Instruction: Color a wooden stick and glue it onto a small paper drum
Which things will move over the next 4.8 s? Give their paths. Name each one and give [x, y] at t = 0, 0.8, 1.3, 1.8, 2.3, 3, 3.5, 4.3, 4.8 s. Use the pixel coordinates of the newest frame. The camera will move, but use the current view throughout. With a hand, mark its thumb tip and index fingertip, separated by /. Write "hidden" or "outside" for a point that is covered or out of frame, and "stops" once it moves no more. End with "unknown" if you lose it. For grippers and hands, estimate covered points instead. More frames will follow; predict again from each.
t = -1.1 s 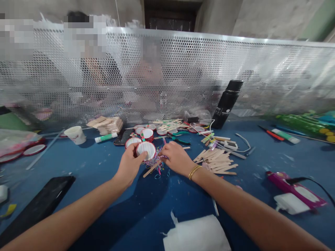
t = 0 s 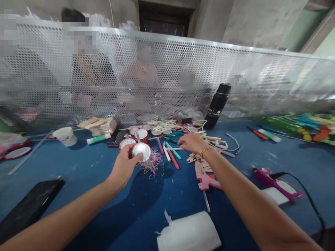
small red paper drum with striped handle: [141, 152] [140, 152] [140, 152] [141, 154] [145, 158] [147, 165] [150, 180] [153, 184] [154, 185]
flat wooden craft stick: [176, 149] [190, 154] stops
black smartphone: [29, 211] [29, 211] [29, 211] [29, 211] [29, 211] [29, 211] [29, 211] [27, 216] [44, 207]
left hand: [144, 153]/[139, 146] [142, 152]/[138, 143] [141, 153]/[137, 145] [141, 155]/[138, 147] [144, 160]/[142, 151] [146, 167]/[144, 156] [152, 186]/[147, 169] [47, 206]/[37, 187] [57, 196]/[41, 178]
right hand: [183, 146]/[180, 145] [155, 182]/[151, 188] [153, 167]/[148, 167] [151, 162]/[146, 161] [155, 163]/[153, 164] [150, 168]/[150, 166] [151, 175]/[155, 178] [154, 178]/[157, 182] [153, 179]/[157, 182]

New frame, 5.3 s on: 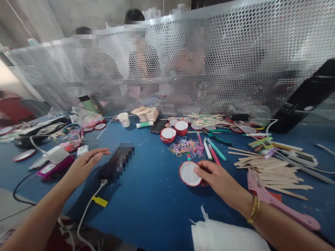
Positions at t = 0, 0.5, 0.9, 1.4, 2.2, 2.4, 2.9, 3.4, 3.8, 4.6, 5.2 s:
left hand: [104, 154]/[108, 151] [96, 174]/[98, 184] unknown

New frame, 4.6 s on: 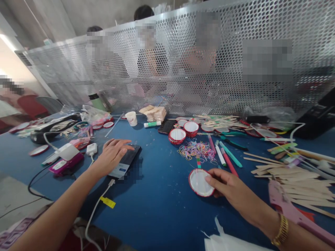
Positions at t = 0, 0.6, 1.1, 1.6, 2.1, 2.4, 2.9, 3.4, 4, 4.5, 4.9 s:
small red paper drum with striped handle: [202, 183] [202, 183] [201, 183] [201, 185] [201, 185] [202, 182] [202, 177] [199, 177] [196, 174] stops
left hand: [126, 148]/[133, 148] [122, 146]/[131, 147] [115, 152]/[125, 154] [106, 156]/[118, 163] [119, 157]/[121, 154] [173, 175]/[173, 161] [194, 178]/[200, 170] [193, 179]/[197, 171] [194, 172]/[196, 168] [199, 176]/[198, 172] [198, 177]/[197, 174]

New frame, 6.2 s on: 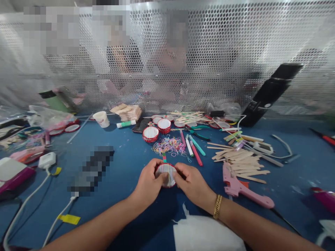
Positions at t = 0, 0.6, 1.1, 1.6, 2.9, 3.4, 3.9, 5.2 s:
thin wooden dowel stick: hidden hidden hidden hidden hidden hidden [215, 113] [179, 142]
left hand: [166, 174]/[166, 167] [167, 168]/[167, 165] [163, 163]/[162, 158] [165, 171]/[164, 167] unknown
right hand: [173, 172]/[180, 180] [173, 170]/[178, 178] [178, 161]/[175, 157] [201, 139]/[199, 143] [206, 122]/[207, 117] [202, 120]/[203, 115] [223, 100]/[224, 98] [299, 191]/[292, 188]

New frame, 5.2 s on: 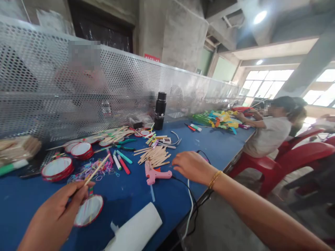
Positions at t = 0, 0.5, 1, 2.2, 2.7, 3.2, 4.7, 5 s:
thin wooden dowel stick: [97, 169] [100, 178] [76, 179] [87, 183] [94, 186] [103, 154] [109, 162] [102, 155]
green-handled cutting pliers: [125, 144] [125, 144] [125, 144] [125, 144] [127, 147] [136, 142] [122, 162] [129, 153]
white tissue roll: [136, 230] [136, 230] outside [122, 236] stops
left hand: [84, 188]/[87, 186] [85, 193]/[89, 190] [58, 193]/[64, 191] [70, 196]/[79, 191] [79, 197]/[88, 195] [95, 167]/[102, 159] [113, 173]/[117, 174] [97, 166]/[103, 166]
right hand: [175, 165]/[174, 165] [176, 153]/[174, 154] outside/[120, 231] [121, 152]/[123, 147] [120, 148]/[122, 144] [131, 145]/[135, 143] [106, 173]/[109, 170] [120, 164]/[121, 159]

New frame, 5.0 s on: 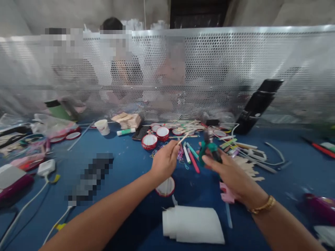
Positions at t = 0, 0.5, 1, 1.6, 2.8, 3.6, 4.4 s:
thin wooden dowel stick: [183, 139] [183, 143] [186, 146] stops
green-handled cutting pliers: [208, 146] [200, 154] [200, 154] [198, 154] stops
right hand: [201, 155]/[199, 149] [200, 161]/[197, 147] [199, 161]/[195, 147] [196, 164]/[194, 149] [198, 166]/[196, 158] [198, 167]/[193, 154] [195, 166]/[192, 151]

